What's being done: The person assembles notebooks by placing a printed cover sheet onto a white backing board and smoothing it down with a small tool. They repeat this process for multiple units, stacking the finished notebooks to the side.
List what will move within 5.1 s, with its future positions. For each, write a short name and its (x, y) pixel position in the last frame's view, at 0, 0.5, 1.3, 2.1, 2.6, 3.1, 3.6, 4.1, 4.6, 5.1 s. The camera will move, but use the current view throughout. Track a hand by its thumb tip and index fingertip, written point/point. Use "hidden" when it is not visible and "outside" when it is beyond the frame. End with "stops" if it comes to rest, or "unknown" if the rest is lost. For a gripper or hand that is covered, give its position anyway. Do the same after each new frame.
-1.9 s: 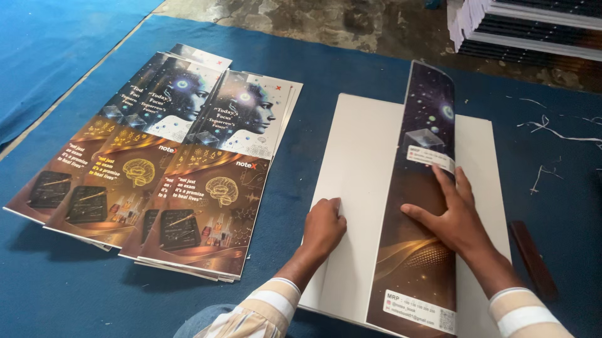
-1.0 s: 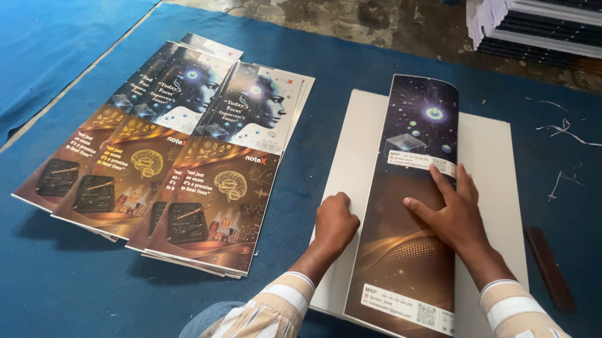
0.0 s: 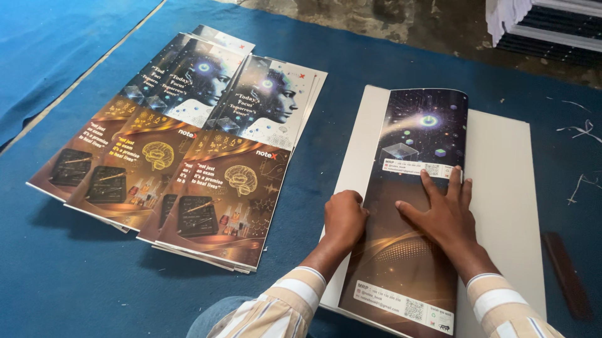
printed notebook cover sheet: (410, 202) (410, 202) (411, 198) (416, 195) (416, 198) (418, 199) (416, 197) (416, 195) stops
flat dark brown creasing tool: (566, 275) (566, 275) (566, 275) (566, 275) (566, 275) (568, 273) (508, 210) (465, 211) (472, 187) (472, 152)
left hand: (365, 209)/(360, 202) (362, 209)/(362, 203) (367, 213)/(369, 202) (382, 213)/(393, 187) (388, 223)/(388, 195) (390, 221)/(397, 184) (393, 217)/(405, 186) (392, 221)/(401, 186) (390, 224)/(407, 184) (393, 224)/(409, 181)
right hand: (398, 209)/(423, 172) (396, 210)/(421, 174) (394, 207)/(420, 174) (410, 201)/(443, 174) (545, 240)/(570, 226) (556, 262)/(584, 260) (499, 220)/(495, 199) (449, 223)/(447, 202) (453, 203)/(455, 182) (458, 174)/(461, 155)

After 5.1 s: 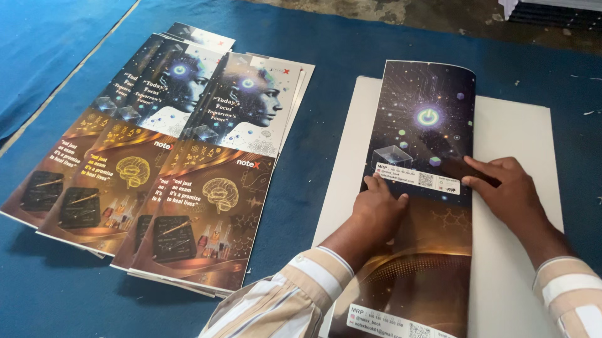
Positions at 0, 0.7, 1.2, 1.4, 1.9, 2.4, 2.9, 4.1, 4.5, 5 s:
flat dark brown creasing tool: (473, 172) (481, 130) (484, 102) (487, 96) (486, 92) (478, 112) (470, 150) (461, 232) (464, 260) (456, 299)
left hand: (389, 243)/(406, 192) (386, 241)/(406, 193) (386, 239)/(406, 192) (385, 241)/(406, 191) (384, 237)/(404, 191) (387, 243)/(408, 186) (387, 240)/(411, 192) (383, 234)/(405, 195) (382, 238)/(402, 198) (379, 233)/(398, 199)
right hand: (463, 182)/(466, 159) (472, 142)/(476, 123) (475, 116)/(483, 100) (478, 108)/(488, 93) (478, 102)/(492, 90) (470, 122)/(480, 106) (459, 158)/(464, 139) (450, 239)/(446, 216) (453, 265)/(447, 242) (445, 304)/(440, 280)

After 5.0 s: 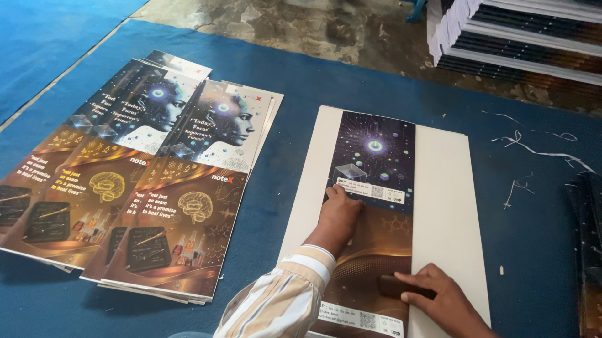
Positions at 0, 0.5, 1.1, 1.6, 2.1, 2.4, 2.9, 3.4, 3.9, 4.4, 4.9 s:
printed notebook cover sheet: (369, 208) (368, 210) (370, 209) (372, 210) (369, 209) (373, 211) (372, 211) (314, 200) (220, 179) (206, 183) (202, 181)
flat dark brown creasing tool: (408, 289) (406, 325) (463, 286) (509, 254) (511, 262) (526, 281) stops
left hand: (344, 237)/(359, 207) (345, 236)/(360, 206) (344, 240)/(362, 206) (355, 220)/(365, 201) (399, 237)/(394, 225) (417, 260)/(395, 223) (418, 251)/(399, 228) (320, 176)/(314, 177) (165, 170)/(170, 161) (158, 180)/(160, 169) (305, 221)/(302, 207)
right hand: (401, 296)/(396, 276) (403, 334)/(392, 309) outside (501, 258)/(515, 248) (501, 261)/(511, 253) (468, 259)/(495, 255) (463, 258)/(486, 260) (462, 256)/(486, 259) (461, 257)/(488, 258) (458, 255)/(487, 262) (458, 256)/(481, 260)

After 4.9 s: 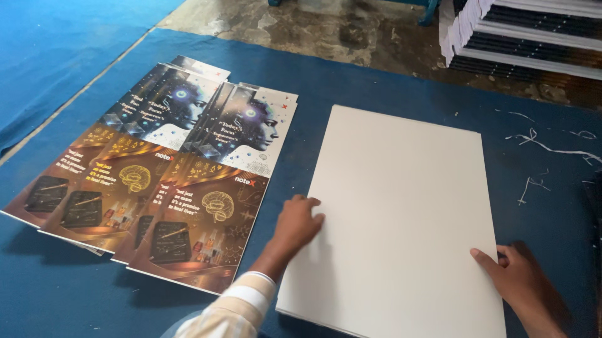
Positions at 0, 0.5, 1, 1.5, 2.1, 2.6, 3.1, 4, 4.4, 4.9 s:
printed notebook cover sheet: (399, 214) (406, 215) (408, 218) (411, 218) (418, 218) (408, 217) (404, 216) (415, 210) (398, 203) (385, 205)
left hand: (320, 215)/(317, 202) (328, 233)/(324, 207) (321, 212)/(307, 194) (320, 214)/(312, 203) (329, 215)/(323, 203) (332, 215)/(326, 204) (333, 214)/(327, 203) (328, 214)/(326, 196) (325, 213)/(326, 195) (322, 211)/(323, 211)
right hand: (474, 254)/(498, 259) (479, 253)/(505, 257) (494, 251)/(500, 252) (508, 250)/(514, 248) (530, 226)/(541, 224) (484, 181)/(485, 207) (451, 181)/(455, 196) (429, 192)/(429, 171) (393, 200)/(414, 168) (368, 208)/(391, 177)

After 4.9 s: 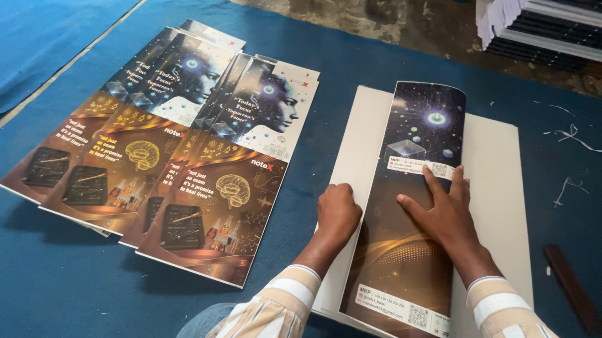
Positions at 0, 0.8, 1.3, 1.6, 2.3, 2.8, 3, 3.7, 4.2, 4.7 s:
left hand: (347, 201)/(348, 201) (354, 201)/(354, 201) (358, 205)/(356, 203) (360, 206)/(358, 201) (365, 201)/(368, 185) (378, 202)/(379, 196) (382, 213)/(377, 200) (389, 197)/(391, 189) (391, 199)/(394, 188) (390, 203)/(397, 187)
right hand: (399, 201)/(424, 169) (387, 200)/(414, 168) (386, 200)/(412, 171) (385, 201)/(411, 172) (387, 201)/(411, 175) (390, 198)/(426, 171) (393, 197)/(434, 174) (425, 187)/(454, 174) (503, 225)/(509, 215) (542, 258)/(551, 250)

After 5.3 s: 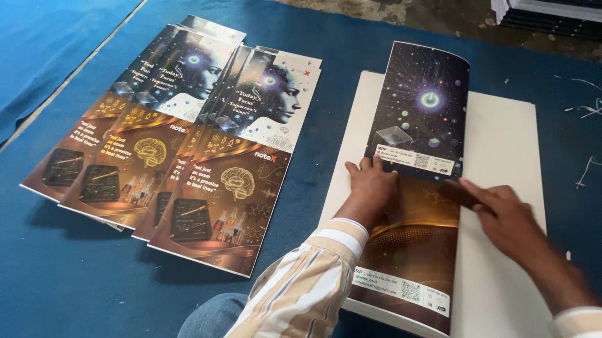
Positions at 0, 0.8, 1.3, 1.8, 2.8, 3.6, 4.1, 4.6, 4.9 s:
flat dark brown creasing tool: (469, 199) (456, 191) (462, 152) (468, 124) (472, 89) (461, 115) (458, 138) (455, 179) (452, 210)
left hand: (390, 186)/(394, 175) (389, 217)/(393, 173) (389, 217)/(404, 169) (390, 218)/(405, 169) (386, 215)/(402, 170) (391, 218)/(405, 168) stops
right hand: (476, 208)/(462, 183) (455, 200)/(450, 177) (458, 166)/(457, 145) (465, 137)/(469, 118) (470, 99)/(482, 86) (458, 128)/(462, 113) (453, 149)/(454, 134) (444, 188)/(443, 168) (443, 216)/(439, 194)

